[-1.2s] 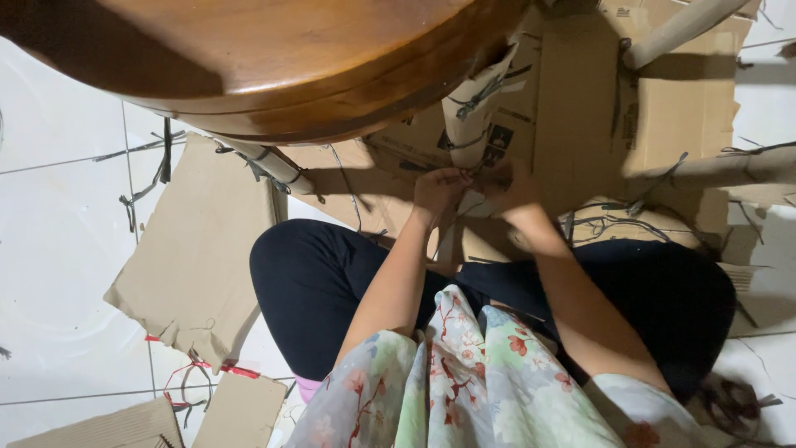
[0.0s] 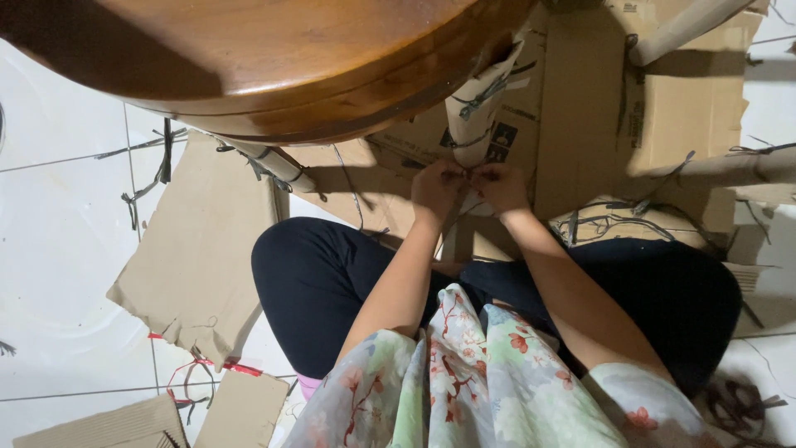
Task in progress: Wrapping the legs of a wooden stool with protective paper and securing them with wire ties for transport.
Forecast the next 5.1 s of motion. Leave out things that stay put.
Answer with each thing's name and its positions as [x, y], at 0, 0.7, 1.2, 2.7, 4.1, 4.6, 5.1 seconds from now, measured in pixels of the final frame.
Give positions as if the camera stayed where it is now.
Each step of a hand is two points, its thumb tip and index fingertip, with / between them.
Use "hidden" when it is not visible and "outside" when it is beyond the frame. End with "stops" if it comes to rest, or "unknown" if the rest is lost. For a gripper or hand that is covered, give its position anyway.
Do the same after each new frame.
round wooden stool with backrest: [284, 44] [284, 44] [284, 44] [284, 44] [284, 44] [284, 44] outside
black tie strip: [469, 175] [468, 175] [467, 173] [468, 176] [483, 194] hidden hidden
left hand: [459, 176]/[460, 172] [462, 175]/[459, 172] [457, 173]/[452, 170] [449, 169]/[457, 177] [485, 192]/[493, 181] [391, 186]/[390, 170] [308, 137]/[257, 124]
right hand: [472, 176]/[472, 175] [470, 171]/[469, 175] [471, 173]/[479, 167] [486, 173]/[489, 167] [479, 220]/[482, 224] [457, 141]/[496, 103] [450, 118]/[467, 111]

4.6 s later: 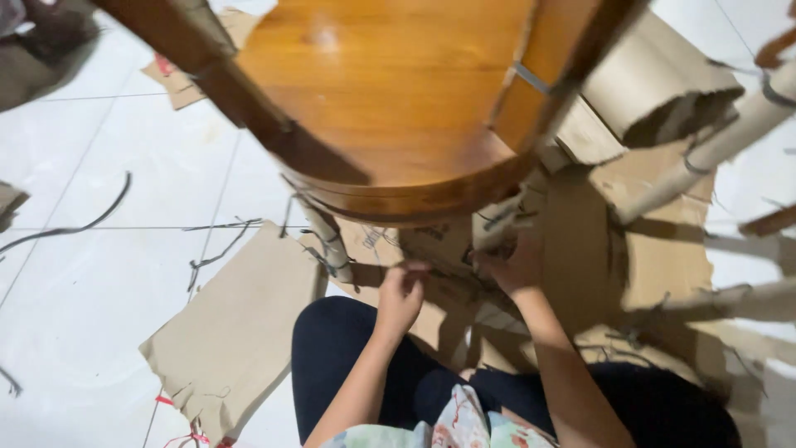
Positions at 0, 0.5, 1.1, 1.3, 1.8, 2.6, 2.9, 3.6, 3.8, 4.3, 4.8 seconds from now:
round wooden stool with backrest: [398, 93] [410, 91] [442, 97] [451, 101] [440, 93] [375, 98] [373, 96] [403, 97] [397, 104] [429, 133] [425, 108]
left hand: [423, 280]/[423, 268] [359, 240]/[324, 225] [360, 236]/[335, 217] [365, 231]/[343, 207] [354, 219]/[336, 200] [349, 257]/[372, 250] [373, 275]/[345, 247] [390, 268]/[384, 281] [383, 270]/[380, 283] [374, 279]/[361, 275] [358, 230]/[338, 227]
right hand: [476, 256]/[507, 235] [473, 236]/[486, 235] [479, 269]/[511, 254] [466, 275]/[507, 264] [476, 257]/[512, 250] [380, 263]/[395, 254] [382, 281]/[383, 257] [488, 171]/[499, 165] [492, 175]/[505, 159] [496, 244]/[523, 239] [486, 255]/[509, 273]

